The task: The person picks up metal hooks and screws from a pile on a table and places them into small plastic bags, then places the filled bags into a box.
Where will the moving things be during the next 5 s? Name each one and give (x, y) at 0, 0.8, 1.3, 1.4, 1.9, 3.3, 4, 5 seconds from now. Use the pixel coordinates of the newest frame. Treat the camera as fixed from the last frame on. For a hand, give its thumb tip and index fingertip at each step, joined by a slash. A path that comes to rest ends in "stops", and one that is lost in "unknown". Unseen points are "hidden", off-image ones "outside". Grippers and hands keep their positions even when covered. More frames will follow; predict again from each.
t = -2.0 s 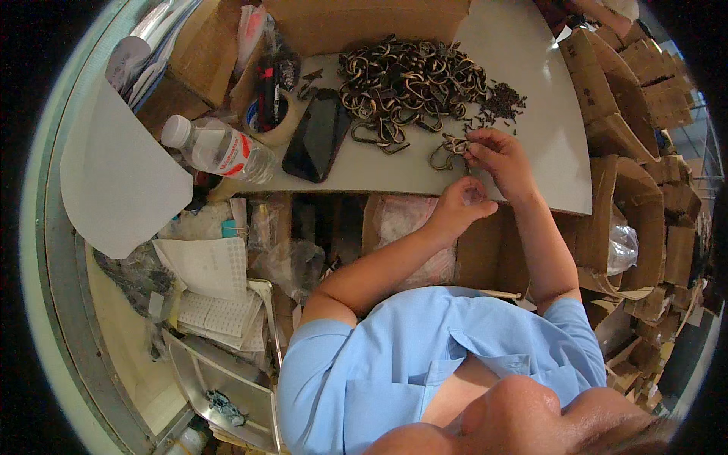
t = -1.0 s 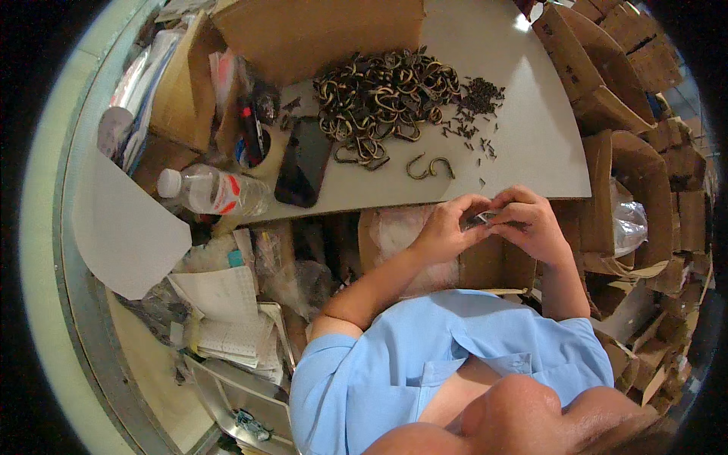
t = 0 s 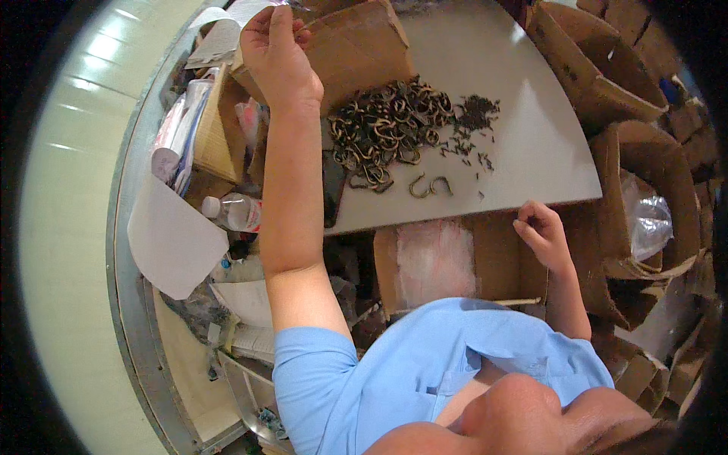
small clear plastic bag: hidden (450, 250) (475, 244) (481, 233) (485, 226) (485, 242) (495, 237) (499, 245)
left hand: (301, 16)/(299, 19) (451, 255)/(450, 254) (468, 243)/(460, 241) (474, 247)/(467, 244) (485, 235)/(489, 236) (499, 245)/(481, 217) (509, 252)/(503, 240) (508, 262)/(506, 249)
right hand: (519, 225)/(527, 226) (492, 256)/(492, 245) (493, 244)/(494, 239) (497, 243)/(499, 238) (493, 241)/(501, 232) (515, 259)/(495, 252) (509, 172)/(502, 165) (435, 179)/(434, 170)

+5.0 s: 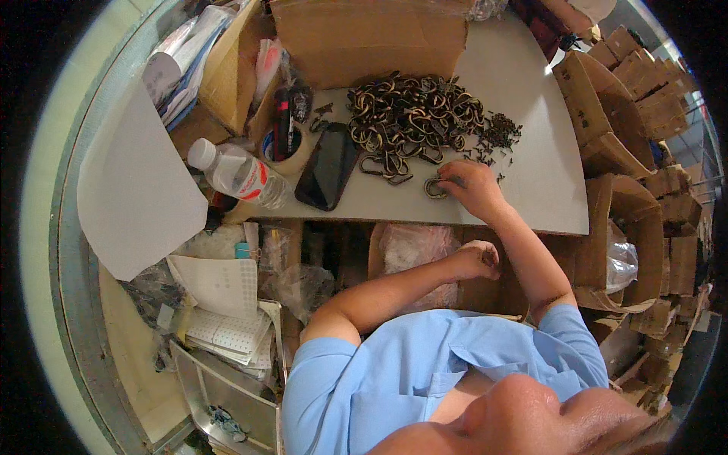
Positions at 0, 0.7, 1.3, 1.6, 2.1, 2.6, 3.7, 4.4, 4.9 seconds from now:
small clear plastic bag: (488, 259) (484, 239) (483, 240) (495, 235) (492, 239) hidden hidden hidden hidden
bronze metal hook: (433, 188) (473, 200) hidden hidden hidden hidden hidden hidden hidden
bronze metal hook: (441, 184) (478, 198) hidden hidden hidden hidden hidden hidden hidden
small clear plastic bag: hidden hidden hidden hidden hidden hidden (464, 255) (489, 242) (494, 249)
left hand: (496, 278)/(493, 264) (497, 252)/(493, 238) (490, 252)/(497, 223) (493, 240)/(490, 230) (482, 222)/(478, 225) (505, 196)/(506, 191) (459, 263)/(452, 258) (488, 246)/(488, 250) (495, 250)/(491, 250)
right hand: (446, 183)/(446, 174) (486, 199)/(485, 190) (493, 252)/(490, 243) (504, 243)/(507, 235) (510, 244)/(516, 241) (514, 240)/(518, 242) (474, 262)/(473, 251) (495, 255)/(499, 242) (499, 253)/(507, 242)

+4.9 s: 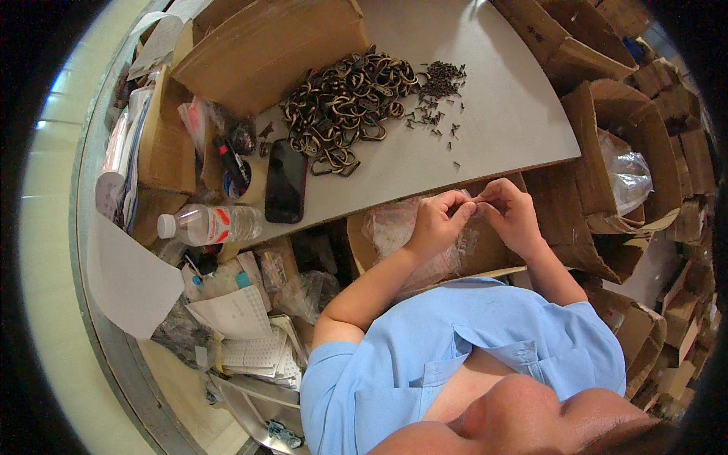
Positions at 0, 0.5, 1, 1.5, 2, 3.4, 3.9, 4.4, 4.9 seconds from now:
small clear plastic bag: (472, 205) (472, 195) (468, 210) (468, 214) (463, 221) (467, 205) (473, 206) (480, 212) (479, 211)
bronze metal hook: (373, 132) (373, 132) (373, 132) (373, 132) (373, 132) (373, 132) (373, 135) (393, 149) (377, 148)
left hand: (472, 206)/(470, 207) (471, 205)/(473, 206) (465, 212)/(458, 215) (450, 184)/(455, 209) (482, 225)/(464, 198) (487, 217)/(482, 203) (487, 224)/(488, 206) (494, 231)/(490, 213) (492, 228)/(489, 209)
right hand: (480, 207)/(484, 193) (477, 207)/(486, 195) (486, 211)/(474, 203) (490, 243)/(480, 228) (488, 223)/(468, 218) (473, 190)/(471, 187) (381, 141)/(383, 133) (416, 146)/(411, 141) (395, 144)/(391, 135)

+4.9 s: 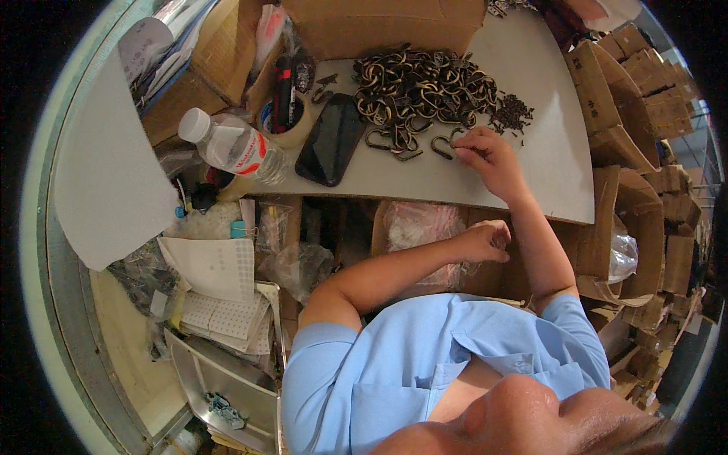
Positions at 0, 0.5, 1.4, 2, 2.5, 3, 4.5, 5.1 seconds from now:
small clear plastic bag: (498, 240) (496, 237) (493, 224) (496, 230) outside hidden hidden hidden
bronze metal hook: (458, 134) (451, 155) hidden hidden hidden hidden hidden hidden
small clear plastic bag: hidden hidden hidden hidden hidden (443, 240) (472, 225) (487, 223)
left hand: (506, 259)/(507, 241) (505, 256)/(509, 229) (499, 239)/(507, 204) (495, 221)/(492, 222) outside (439, 269)/(446, 256) (464, 207)/(471, 215) (496, 241)/(491, 233)
right hand: (459, 151)/(457, 141) (460, 169)/(457, 159) (503, 237)/(501, 228) (501, 228)/(506, 221) (526, 208)/(530, 210) (518, 208)/(520, 207) (483, 248)/(487, 236) (486, 245)/(497, 243)

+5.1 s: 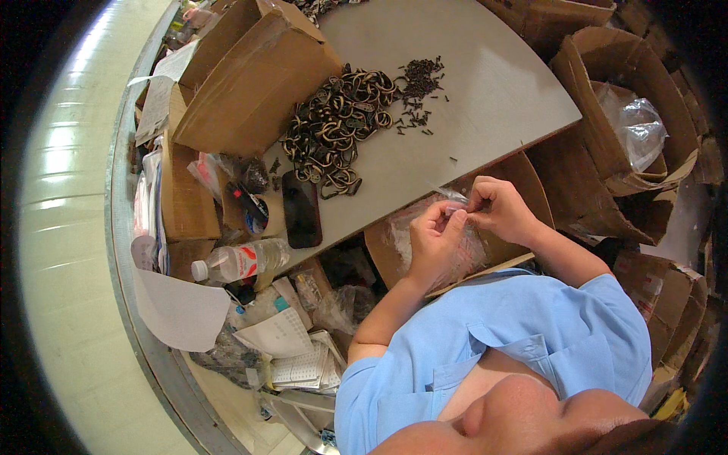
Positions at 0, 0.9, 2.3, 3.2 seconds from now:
small clear plastic bag: (453, 199) (461, 208) (462, 210) (487, 204)
left hand: (466, 213)/(462, 206) (465, 211)/(460, 215) (448, 190)/(448, 204) (505, 218)/(494, 208)
right hand: (466, 218)/(476, 210) (476, 211)/(470, 203) (504, 229)/(488, 220) (447, 140)/(429, 126)

